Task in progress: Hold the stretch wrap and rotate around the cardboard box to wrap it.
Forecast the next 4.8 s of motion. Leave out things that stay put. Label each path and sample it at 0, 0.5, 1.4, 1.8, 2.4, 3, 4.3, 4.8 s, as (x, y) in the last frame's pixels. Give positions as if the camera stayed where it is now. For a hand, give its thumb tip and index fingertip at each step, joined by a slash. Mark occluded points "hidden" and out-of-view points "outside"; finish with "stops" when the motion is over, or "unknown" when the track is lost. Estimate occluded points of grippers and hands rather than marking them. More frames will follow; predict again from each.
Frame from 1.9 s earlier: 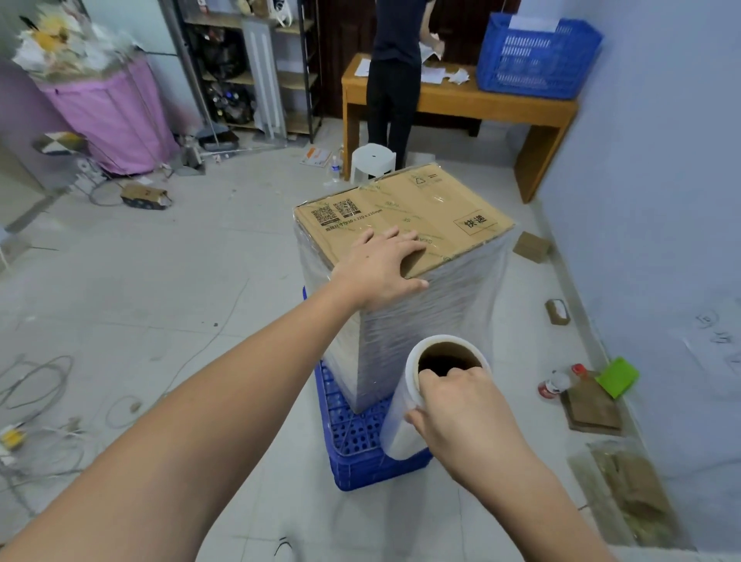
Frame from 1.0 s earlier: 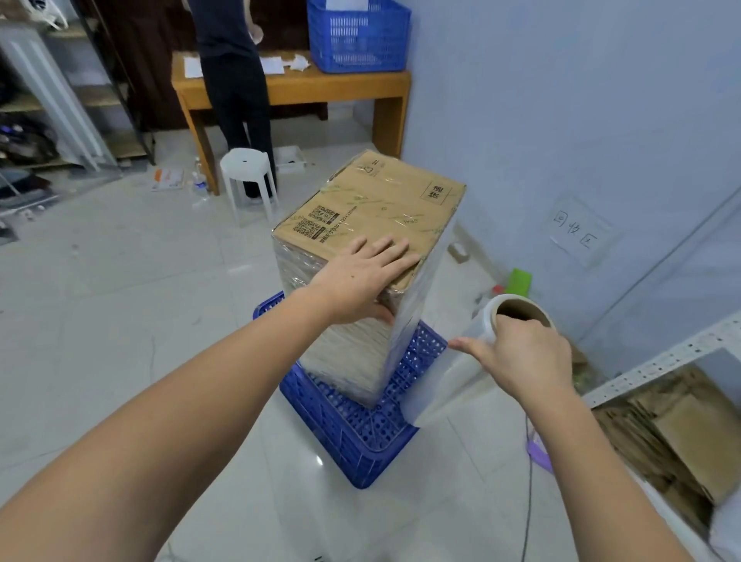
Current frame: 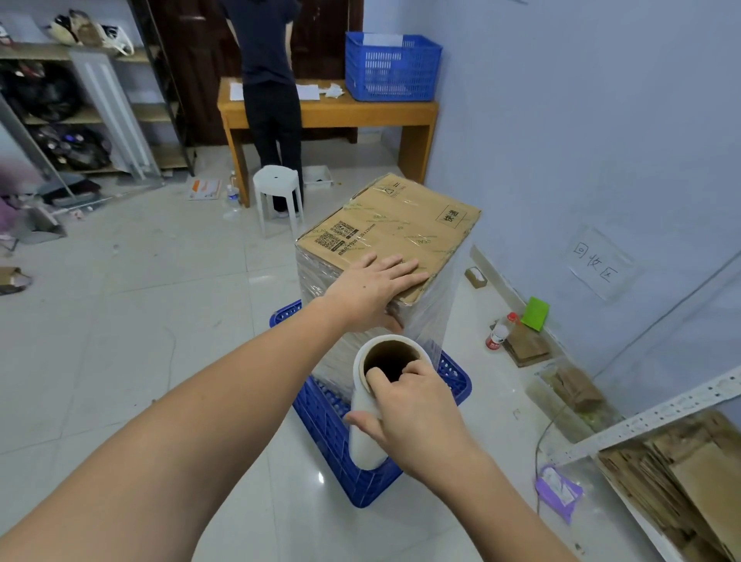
roll of clear stretch wrap: (382, 400) (370, 394) (319, 361) (286, 355) (279, 339) (259, 332) (239, 289) (235, 291)
left hand: (402, 324)/(424, 269) (373, 309)/(412, 265) (372, 296)/(404, 261) (370, 296)/(402, 261) (367, 298)/(401, 262) (325, 276)/(375, 252) (332, 273)/(376, 252) (326, 270)/(370, 253)
right hand: (346, 407)/(370, 382) (335, 369)/(380, 372) (297, 373)/(309, 375) (273, 369)/(286, 375) (246, 361)/(266, 359) (245, 312)/(262, 329) (214, 305)/(220, 298) (210, 294)/(217, 290)

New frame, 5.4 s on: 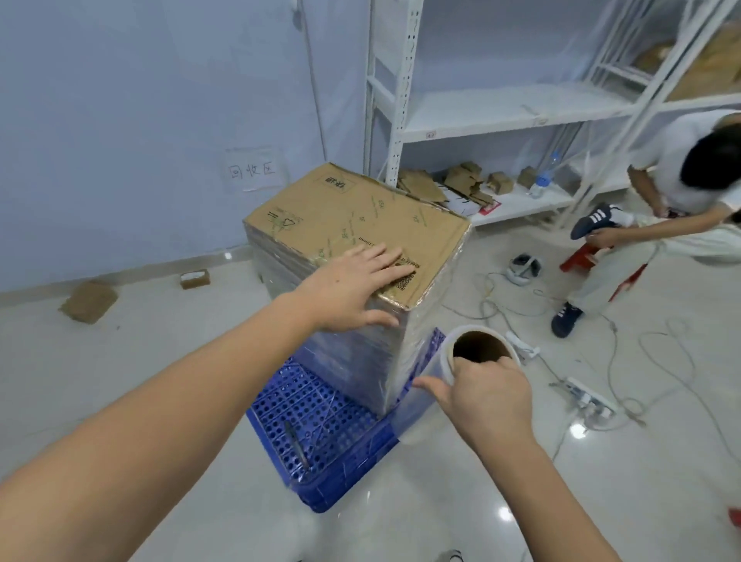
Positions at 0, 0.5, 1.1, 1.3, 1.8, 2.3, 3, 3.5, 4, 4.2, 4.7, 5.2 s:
roll of clear stretch wrap: (454, 377) (385, 406) (396, 404) (396, 408) (364, 376) (260, 376) (263, 357) (239, 336) (231, 312) (213, 303) (205, 283) (216, 279)
left hand: (399, 326)/(412, 261) (397, 322)/(410, 266) (402, 317)/(415, 258) (377, 317)/(409, 256) (356, 300)/(392, 249) (357, 298)/(392, 249) (355, 299)/(391, 248) (293, 270)/(351, 228) (294, 256)/(340, 220) (296, 254)/(339, 217) (296, 256)/(338, 218) (284, 247)/(331, 222)
right hand: (411, 367)/(458, 386) (366, 434)/(405, 438) (353, 391)/(394, 392) (382, 415)/(389, 391) (339, 354)/(372, 386) (241, 387)/(261, 403) (244, 356)/(257, 352) (241, 324)/(249, 329) (240, 310)/(223, 311) (220, 303)/(199, 306) (198, 290)/(194, 292) (209, 279)/(220, 271)

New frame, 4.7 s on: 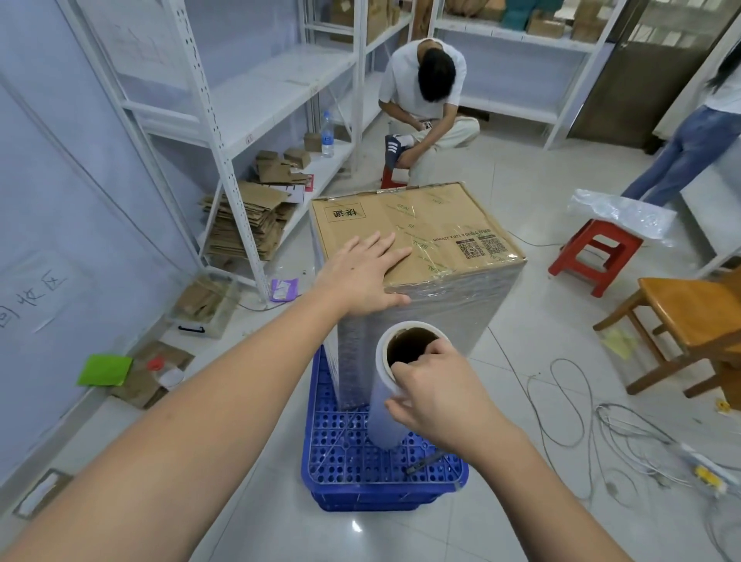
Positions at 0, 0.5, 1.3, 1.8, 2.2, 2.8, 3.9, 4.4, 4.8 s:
roll of clear stretch wrap: (402, 382) (390, 374) (337, 353) (307, 367) (297, 363) (297, 352) (244, 328) (242, 352) (236, 348)
left hand: (412, 296)/(410, 240) (405, 296)/(407, 248) (364, 298)/(388, 260) (362, 294)/(388, 261) (364, 294)/(385, 262) (330, 300)/(387, 259) (330, 303)/(387, 262) (331, 306)/(388, 264) (325, 301)/(390, 263)
right hand: (391, 398)/(415, 395) (382, 382)/(382, 365) (305, 331)/(341, 351) (289, 377)/(314, 382) (264, 339)/(308, 352) (278, 323)/(307, 342) (236, 321)/(242, 337) (251, 326)/(253, 341) (249, 309)/(257, 347)

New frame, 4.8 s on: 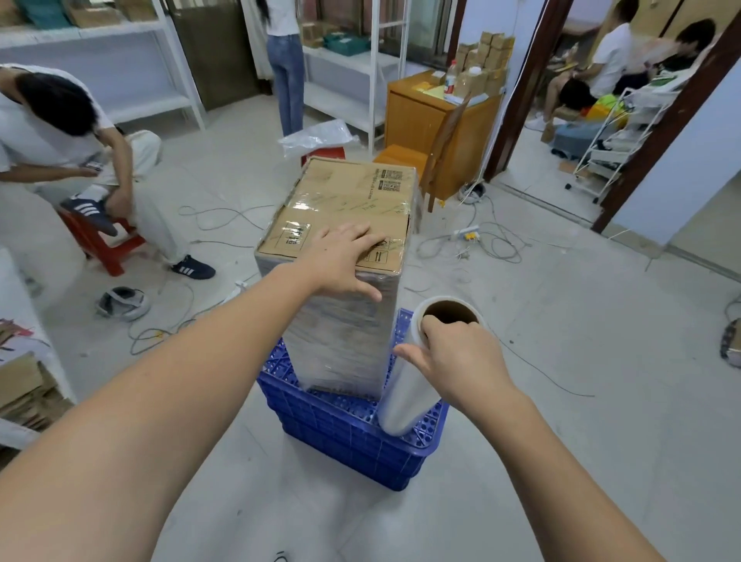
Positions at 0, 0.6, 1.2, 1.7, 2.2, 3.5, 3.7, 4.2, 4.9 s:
roll of clear stretch wrap: (425, 365) (382, 350) (273, 361) (274, 360) (255, 348) (205, 342) (196, 325) (182, 307) (181, 289)
left hand: (385, 294)/(383, 230) (356, 282)/(376, 233) (356, 285)/(376, 235) (354, 286)/(374, 236) (343, 280)/(365, 238) (292, 277)/(322, 249) (291, 276)/(321, 251) (271, 276)/(313, 246) (252, 262)/(309, 243)
right hand: (393, 338)/(432, 345) (371, 347)/(397, 350) (260, 371)/(288, 384) (256, 381)/(270, 379) (230, 370)/(233, 363) (185, 348)/(197, 351) (173, 334)/(188, 340) (181, 302)/(190, 297) (199, 263)/(188, 294)

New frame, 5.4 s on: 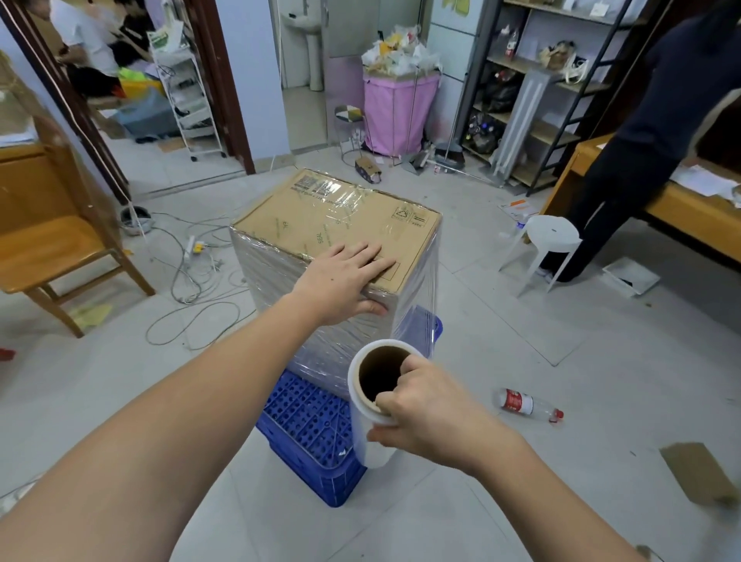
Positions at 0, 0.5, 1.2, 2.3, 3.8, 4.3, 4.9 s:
roll of clear stretch wrap: (380, 400) (373, 393) (343, 377) (243, 362) (194, 331) (148, 304) (149, 299)
left hand: (388, 308)/(394, 251) (386, 309)/(392, 251) (310, 284)/(340, 232) (310, 281)/(332, 236) (271, 248)/(305, 221) (269, 246)/(306, 221) (257, 246)/(299, 224)
right hand: (371, 432)/(395, 418) (345, 429)/(368, 392) (305, 341)/(354, 374) (199, 347)/(243, 353) (173, 344)/(176, 349) (141, 300)/(147, 306) (167, 290)/(148, 290)

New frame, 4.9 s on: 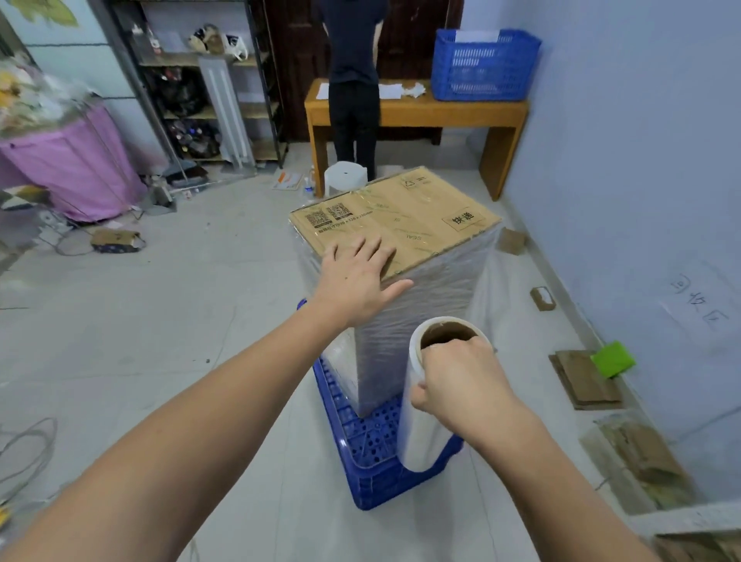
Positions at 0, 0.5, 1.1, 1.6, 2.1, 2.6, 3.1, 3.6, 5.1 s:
roll of clear stretch wrap: (435, 392) (395, 384) (331, 396) (313, 395) (304, 383) (288, 371) (223, 331) (226, 328) (213, 313)
left hand: (411, 276)/(391, 241) (385, 301)/(395, 250) (385, 289)/(394, 249) (383, 290)/(393, 251) (336, 297)/(375, 251) (333, 284)/(375, 248) (332, 284)/(374, 250) (331, 285)/(375, 251) (304, 245)/(343, 230)
right hand: (420, 378)/(439, 380) (345, 349)/(402, 378) (318, 401)/(350, 406) (281, 398)/(307, 393) (283, 364)/(307, 367) (285, 329)/(300, 367) (204, 325)/(221, 346) (201, 325)/(220, 341) (230, 291)/(213, 317)

